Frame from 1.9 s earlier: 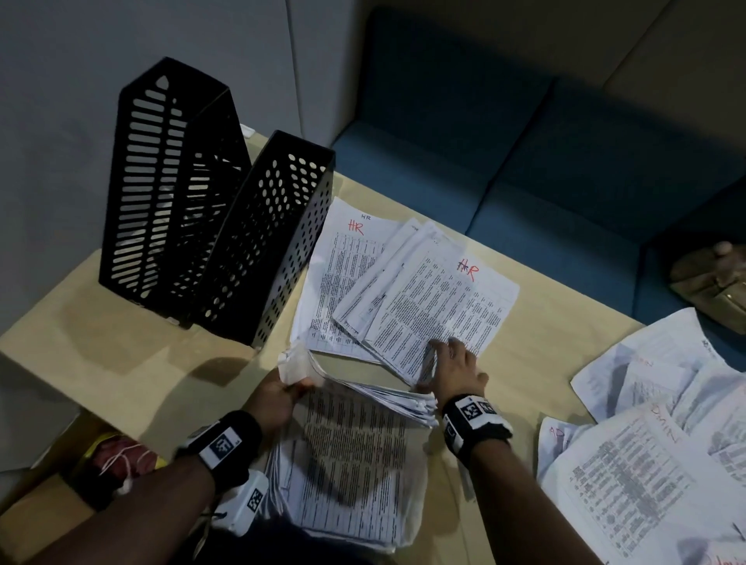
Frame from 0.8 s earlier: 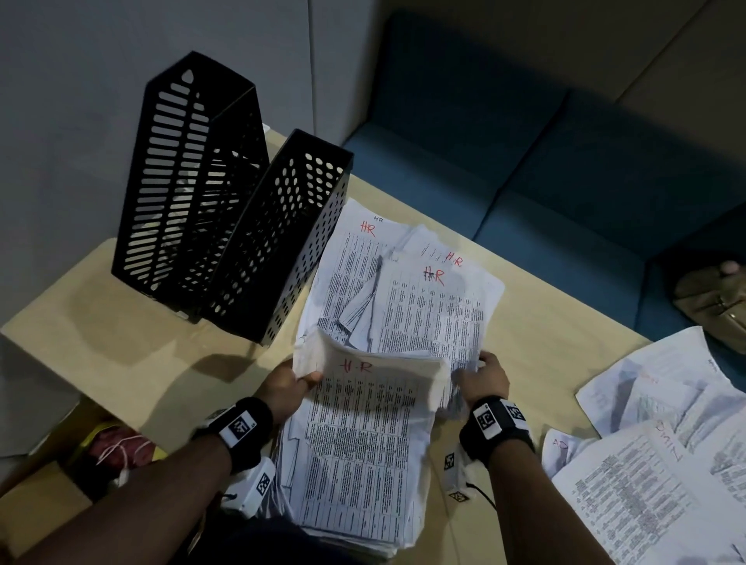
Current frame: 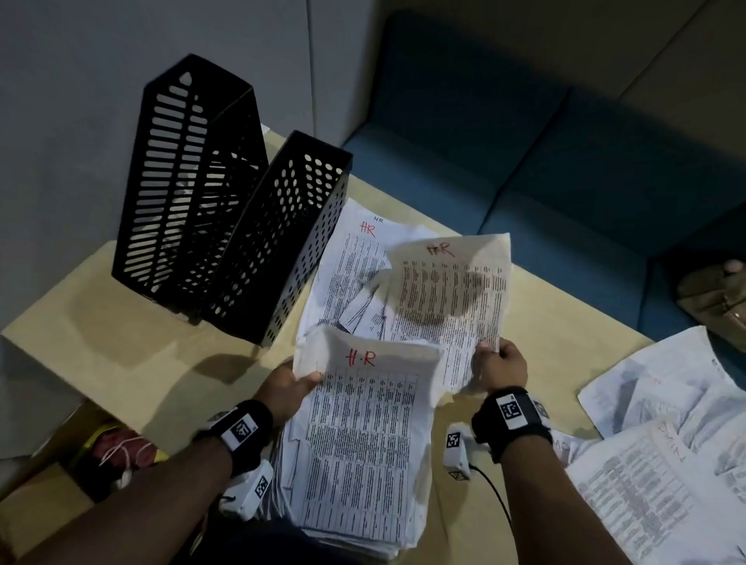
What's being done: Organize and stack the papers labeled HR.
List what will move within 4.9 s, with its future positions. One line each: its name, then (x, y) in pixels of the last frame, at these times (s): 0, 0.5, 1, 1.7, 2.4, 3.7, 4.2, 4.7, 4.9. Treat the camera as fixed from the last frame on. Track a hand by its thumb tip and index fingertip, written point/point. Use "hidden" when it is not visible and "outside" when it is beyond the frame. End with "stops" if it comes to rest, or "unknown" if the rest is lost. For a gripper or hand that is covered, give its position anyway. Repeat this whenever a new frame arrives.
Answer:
thick stack of HR papers: (358, 443) (358, 442) (357, 440) (356, 437) (371, 446) (384, 449) (386, 449) (384, 458) (384, 460)
bunch of HR sheets with overwritten label: (446, 308) (432, 300) (451, 314) (503, 313) (396, 412) (406, 437) (402, 436) (400, 454) (399, 456)
left hand: (319, 370)/(315, 374) (319, 371)/(316, 376) (320, 370)/(317, 367) (319, 366)/(320, 363) (340, 384)/(337, 364) (355, 369)/(388, 331) (357, 367)/(391, 337) (372, 361)/(377, 351) (377, 362)/(381, 350)
right hand: (484, 343)/(484, 344) (439, 353)/(475, 343) (502, 344)/(500, 342) (561, 357)/(561, 350) (433, 419)/(439, 406) (459, 366)/(486, 333) (452, 367)/(470, 333) (454, 381)/(468, 349) (440, 370)/(445, 344)

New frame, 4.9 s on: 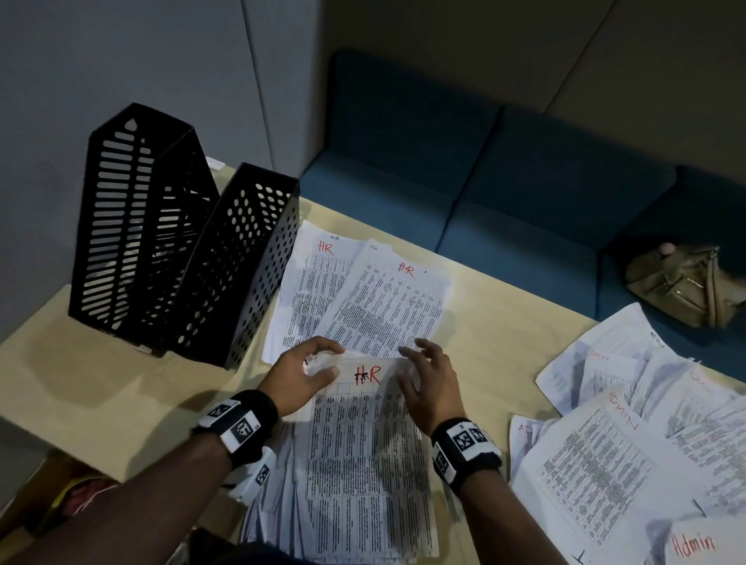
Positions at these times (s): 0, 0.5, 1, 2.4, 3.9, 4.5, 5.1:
thick stack of HR papers: (353, 463) (351, 461) (351, 461) (355, 455) (321, 437) (318, 440) (310, 436)
bunch of HR sheets with overwritten label: (367, 457) (360, 461) (359, 460) (363, 455) (324, 434) (320, 436) (315, 433)
thin bunch of HR sheets: (385, 305) (385, 305) (385, 305) (385, 305) (397, 316) (388, 313) (324, 287)
sheet labeled HR in red and black: (307, 287) (307, 287) (307, 287) (307, 287) (307, 287) (307, 287) (298, 260)
left hand: (339, 369)/(340, 357) (340, 370)/(337, 358) (337, 360)/(335, 355) (332, 388)/(321, 376) (272, 381)/(265, 372) (270, 379)/(264, 375) (256, 375)/(256, 387)
right hand: (401, 370)/(404, 345) (415, 363)/(408, 366) (407, 364)/(426, 351) (407, 376)/(424, 354) (391, 382)/(405, 374) (404, 369)/(437, 347) (363, 338)/(386, 318)

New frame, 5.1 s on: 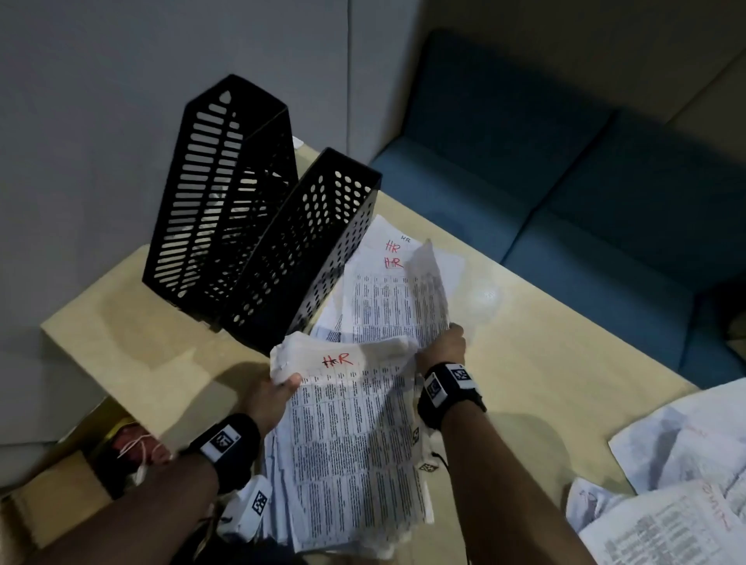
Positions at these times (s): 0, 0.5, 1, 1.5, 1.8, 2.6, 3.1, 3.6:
thick stack of HR papers: (347, 445) (351, 442) (346, 458) (401, 443) (392, 435) (384, 466) stops
thin bunch of HR sheets: (396, 303) (446, 292) (439, 408) (426, 449) (412, 440) (405, 477) (399, 483) (400, 483)
sheet labeled HR in red and black: (367, 262) (419, 280) (393, 407) (407, 435) (393, 423) hidden hidden hidden
left hand: (304, 370)/(301, 380) (298, 375)/(304, 372) (341, 353)/(335, 361) (380, 409)/(374, 390) (345, 394)/(349, 369) (381, 381)/(410, 352) (405, 383)/(416, 378) (385, 388)/(400, 377)
right hand: (418, 352)/(445, 335) (490, 322)/(498, 312) (473, 424)/(485, 410) (469, 398)/(504, 387) (472, 431)/(465, 417) (440, 387)/(459, 347) (406, 386)/(408, 347) (452, 411)/(477, 362)

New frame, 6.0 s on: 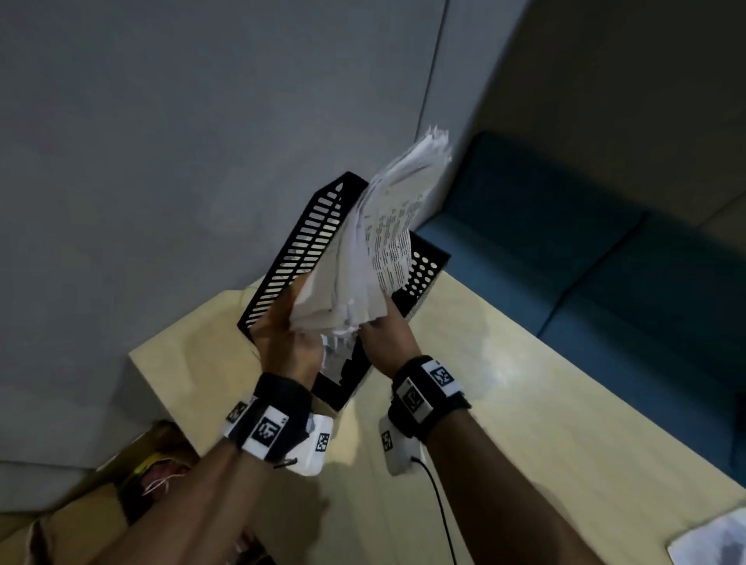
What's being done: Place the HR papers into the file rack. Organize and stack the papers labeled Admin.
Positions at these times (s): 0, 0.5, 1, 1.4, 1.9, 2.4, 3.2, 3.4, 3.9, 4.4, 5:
thick stack of HR papers: (367, 239) (375, 270) (401, 304) stops
left hand: (311, 297)/(322, 281) (348, 317)/(355, 306) (426, 388)/(422, 336) (590, 506)/(616, 492) outside outside outside outside outside outside outside
right hand: (343, 309)/(350, 284) (357, 319)/(365, 268) (447, 373)/(449, 347) outside/(680, 551) outside outside outside outside outside outside outside

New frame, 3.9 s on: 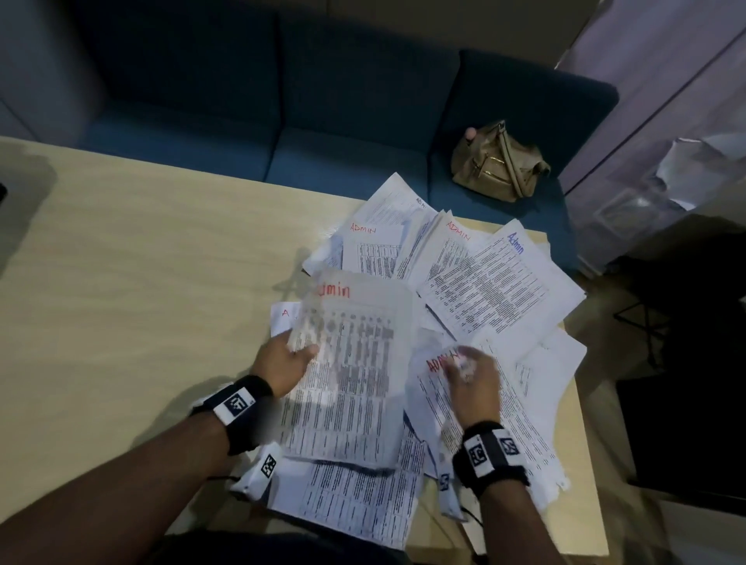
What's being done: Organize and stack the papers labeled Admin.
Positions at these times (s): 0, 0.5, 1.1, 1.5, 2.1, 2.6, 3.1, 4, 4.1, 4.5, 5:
sheets labeled Admin in red: (347, 367) (283, 363) (272, 368) (295, 351) hidden hidden hidden hidden hidden hidden hidden
sheets labeled ADMIN in red capitals: (484, 419) (434, 421) (416, 359) (433, 327) (319, 393) (320, 415) (324, 423) hidden hidden hidden hidden
paper stack labeled ADMIN in black: (347, 495) (347, 495) (347, 495) (347, 495) (347, 495) (347, 495) (306, 427) (306, 384) (295, 396) (294, 413) (297, 420)
left hand: (315, 343)/(309, 335) (244, 342)/(242, 331) (240, 350)/(235, 343) (276, 339)/(278, 335) (276, 332)/(275, 292) (296, 368)/(286, 331) (276, 383)/(278, 368) (253, 324)/(261, 327) (246, 321)/(259, 315) (275, 360)/(278, 317) (280, 352)/(265, 311)
right hand: (444, 362)/(456, 353) (477, 376)/(484, 384) (468, 339)/(467, 343) (473, 289)/(475, 308) (358, 349)/(378, 329) (356, 320)/(358, 319) (385, 354)/(385, 351) (379, 344)/(385, 343) (365, 352)/(370, 350) (355, 315)/(382, 280) (349, 324)/(345, 321)

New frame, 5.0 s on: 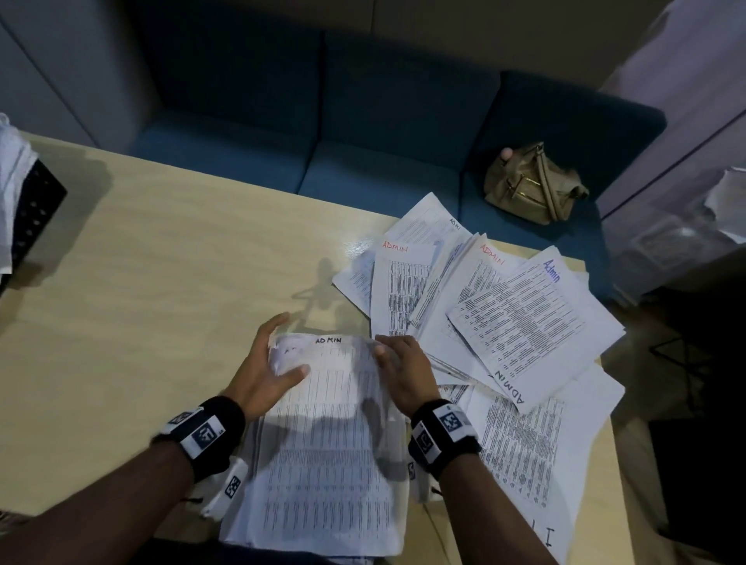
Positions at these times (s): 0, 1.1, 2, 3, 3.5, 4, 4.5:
paper stack labeled ADMIN in black: (326, 445) (334, 436) (304, 487) (318, 473) (330, 432) (323, 441) (268, 514)
sheet labeled Admin in blue: (534, 324) (485, 319) (356, 373) (325, 435) (328, 434) (325, 436) (294, 513)
bunch of sheets labeled ADMIN and IT: (472, 276) (472, 276) (472, 276) (472, 276) (481, 308) (516, 299) (355, 404)
left hand: (307, 367)/(296, 324) (294, 374)/(291, 354) (280, 351)/(282, 343) (303, 356)/(304, 313) (317, 341)/(325, 329) (303, 353)/(299, 333) (302, 325)/(299, 327)
right hand: (378, 343)/(373, 340) (508, 368)/(528, 367) (409, 410)/(413, 392) (365, 351)/(370, 327) (489, 353)/(534, 353) (560, 344)/(569, 341) (429, 399)/(432, 387)

